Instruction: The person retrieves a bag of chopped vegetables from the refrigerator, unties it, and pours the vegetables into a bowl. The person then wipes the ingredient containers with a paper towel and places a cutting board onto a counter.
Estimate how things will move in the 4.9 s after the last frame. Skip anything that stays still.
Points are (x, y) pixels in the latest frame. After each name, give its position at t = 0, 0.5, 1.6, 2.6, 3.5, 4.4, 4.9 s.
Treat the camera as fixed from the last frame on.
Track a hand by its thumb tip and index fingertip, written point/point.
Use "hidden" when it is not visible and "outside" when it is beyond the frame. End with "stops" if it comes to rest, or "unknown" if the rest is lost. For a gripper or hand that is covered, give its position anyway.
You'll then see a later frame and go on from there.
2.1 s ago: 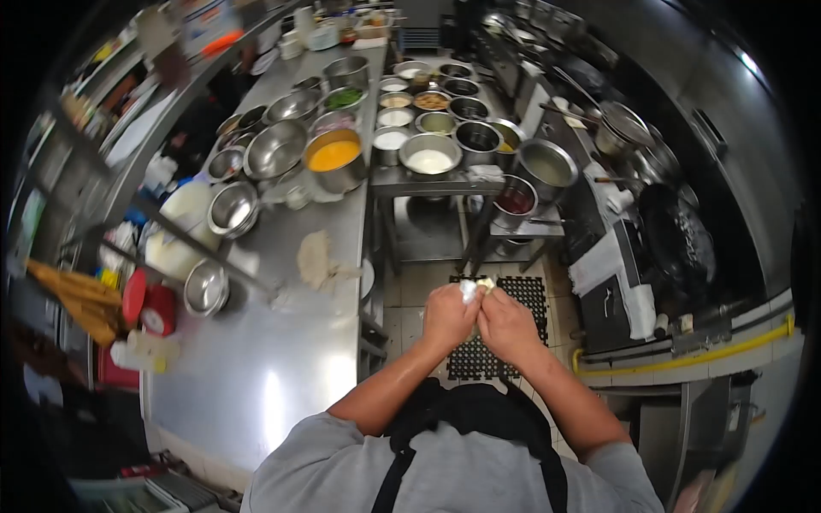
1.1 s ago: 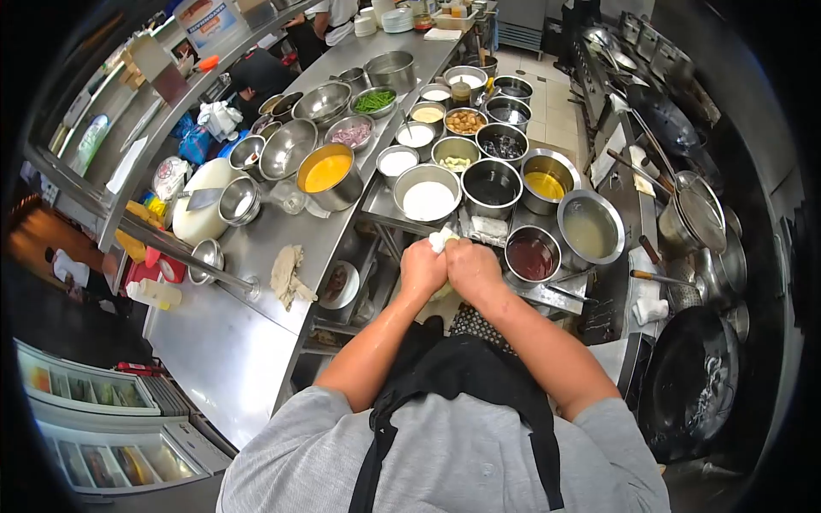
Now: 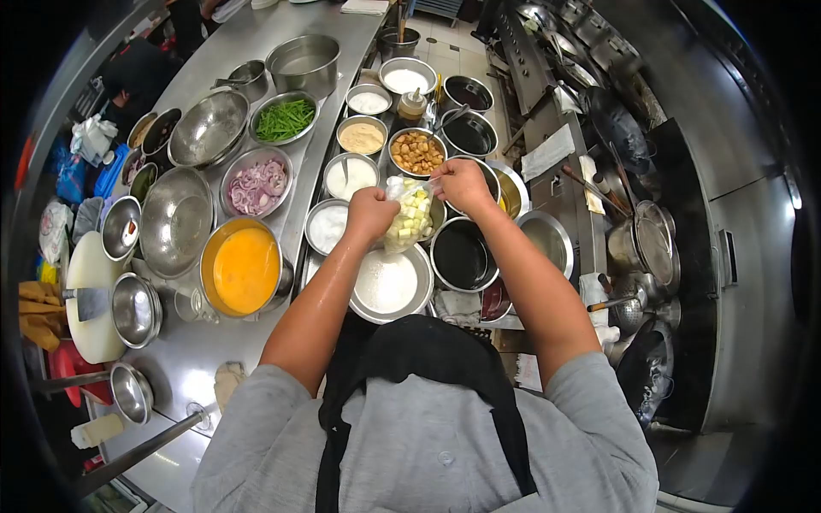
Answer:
clear plastic bag: (409, 212) (415, 194) (406, 190) (404, 180) (417, 196) stops
left hand: (395, 207)/(390, 209) (399, 197)/(398, 197) (399, 191)/(403, 192) (402, 210)/(395, 177) (409, 196)/(412, 170) (412, 179)/(414, 172) (419, 175)/(413, 168)
right hand: (437, 177)/(434, 179) (452, 153)/(443, 155) (428, 154)/(419, 147) (440, 154)/(429, 149) (434, 201)/(432, 195) (427, 195)/(422, 177) (424, 179)/(428, 177)

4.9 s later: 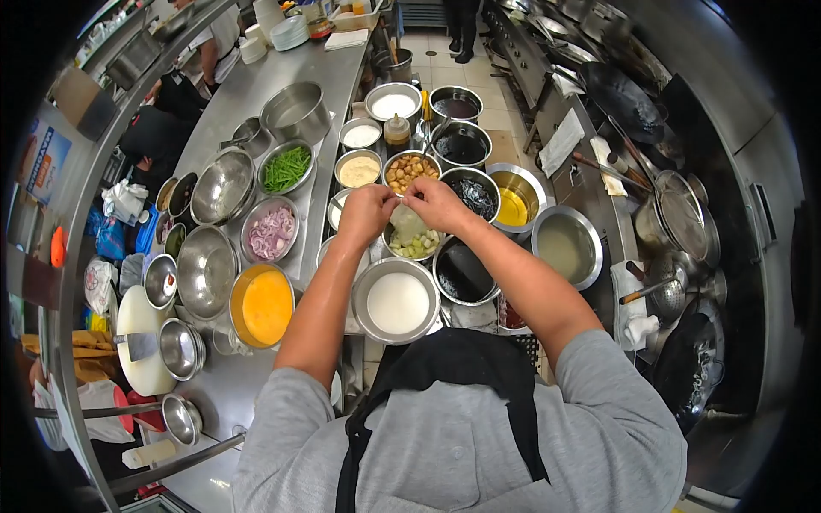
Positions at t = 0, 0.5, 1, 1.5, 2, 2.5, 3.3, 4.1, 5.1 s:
clear plastic bag: (407, 222) (412, 217) (430, 227) (419, 226) (419, 222) (414, 217) (380, 220) (388, 213) (397, 213)
left hand: (398, 201)/(393, 195) (395, 190)/(396, 193) (404, 235)/(408, 223) (398, 220)/(399, 213) (397, 211)/(399, 202) (395, 203)/(394, 196) (381, 221)/(390, 219) (390, 224)/(391, 223) (396, 214)/(400, 208)
right hand: (405, 203)/(411, 200) (420, 213)/(412, 204) (442, 218)/(445, 214) (443, 207)/(437, 212) (442, 209)/(438, 211) (440, 214)/(439, 206) (396, 220)/(396, 209) (408, 209)/(410, 204) (405, 188)/(401, 193)

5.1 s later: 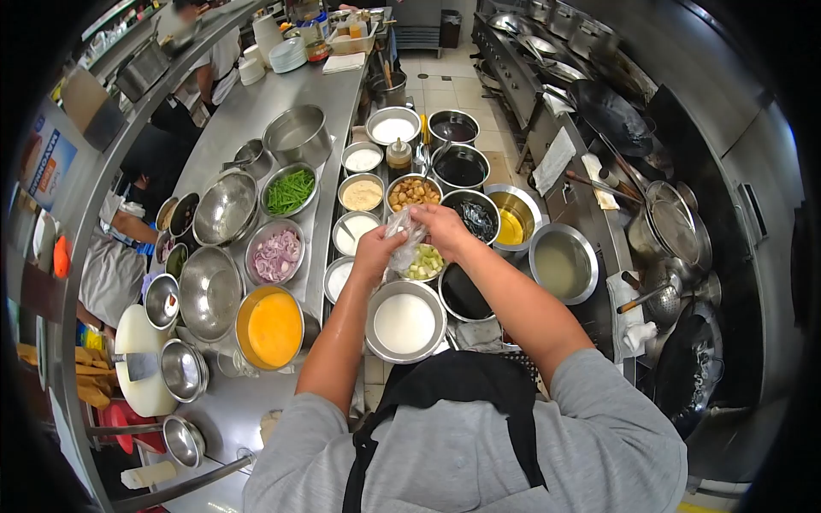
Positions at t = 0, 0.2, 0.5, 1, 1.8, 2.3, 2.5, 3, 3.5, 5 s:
clear plastic bag: (404, 235) (405, 235) (407, 229) (372, 195) (398, 340) outside outside outside hidden hidden
left hand: (403, 236)/(407, 230) (403, 235)/(404, 230) (402, 239)/(402, 231) (370, 213)/(360, 207) (376, 337)/(394, 326) outside outside outside outside (391, 474)/(392, 474)
right hand: (412, 211)/(407, 215) (414, 211)/(408, 215) (410, 215)/(410, 213) (425, 267)/(416, 267) (403, 367)/(406, 359) (434, 499)/(419, 495) (443, 480)/(431, 478) (456, 492)/(452, 485) (457, 510)/(449, 497) (571, 459)/(573, 460)

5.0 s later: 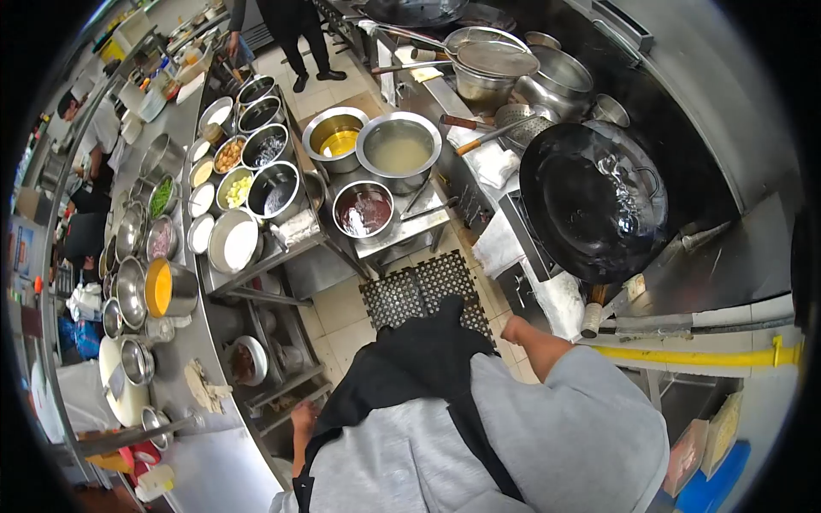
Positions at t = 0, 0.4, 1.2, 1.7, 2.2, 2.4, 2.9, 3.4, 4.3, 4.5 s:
left hand: (312, 400)/(315, 401) (328, 379)/(330, 373) (321, 368)/(324, 369) (333, 379)/(333, 380) (345, 394)/(345, 390) (338, 386)/(338, 387) (334, 378)/(335, 377) (342, 397)/(342, 386) (339, 388)/(340, 385) (343, 380)/(344, 389)
right hand: (501, 336)/(507, 337) (469, 330)/(477, 329) (501, 345)/(497, 343) (485, 321)/(486, 318) (477, 311)/(482, 313) (473, 309)/(472, 296) (478, 319)/(483, 318) (485, 320)/(485, 316) (479, 321)/(486, 316) (475, 318)/(481, 312)

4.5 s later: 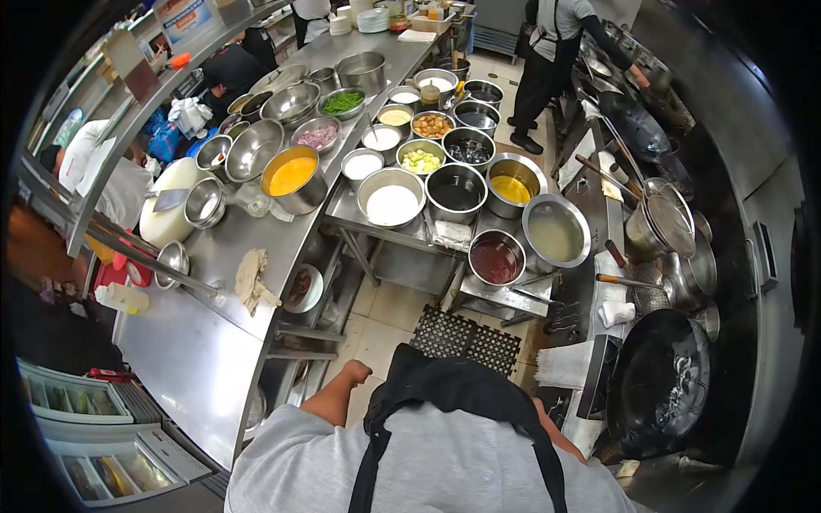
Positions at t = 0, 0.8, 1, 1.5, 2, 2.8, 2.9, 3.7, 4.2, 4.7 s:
beige cloth rag: (253, 281) (253, 281) (253, 281) (253, 281) (258, 269) (505, 277) (465, 262) (232, 259) stops
white paper towel: hidden hidden hidden hidden hidden hidden hidden (125, 137) (374, 199) (479, 152)
left hand: (372, 372)/(366, 379) (363, 381)/(373, 373) (367, 378)/(374, 369) (371, 365)/(367, 362) (249, 270)/(239, 260) (382, 289)/(374, 284) (384, 286)/(373, 282) (136, 158)/(134, 138) (358, 196)/(374, 194) (431, 212)/(428, 219)
right hand: (513, 406)/(519, 405) (515, 407)/(520, 409) (513, 412)/(520, 412) (511, 394)/(514, 396) (494, 367)/(498, 363) (499, 264)/(493, 259) (460, 252)/(453, 245) (284, 237)/(283, 236) (383, 192)/(380, 185) (491, 155)/(483, 150)

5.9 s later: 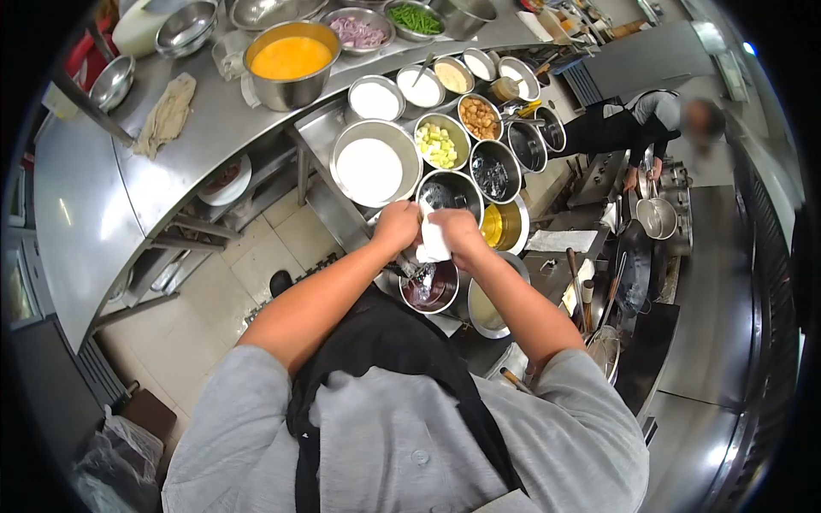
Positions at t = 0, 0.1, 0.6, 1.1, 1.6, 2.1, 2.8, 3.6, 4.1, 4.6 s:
white paper towel: (432, 239) (445, 212) (455, 206) (420, 233) (431, 235) (537, 185) (525, 189) (481, 157) (482, 163) (519, 179)
left hand: (416, 203)/(418, 218) (411, 212)/(415, 223) (337, 228)/(342, 235) (296, 240)/(302, 240) (301, 234)/(304, 233) (292, 245)/(295, 245) (264, 285)/(261, 283) (257, 289)/(254, 289) (257, 281)/(254, 279) (252, 259)/(252, 251)
right hand: (430, 217)/(424, 221) (455, 190)/(449, 189) (464, 188)/(455, 187) (423, 211)/(421, 218) (433, 238)/(427, 218) (543, 186)/(544, 182) (527, 182)/(520, 175) (481, 142)/(484, 138) (481, 150)/(486, 152) (533, 182)/(529, 164)

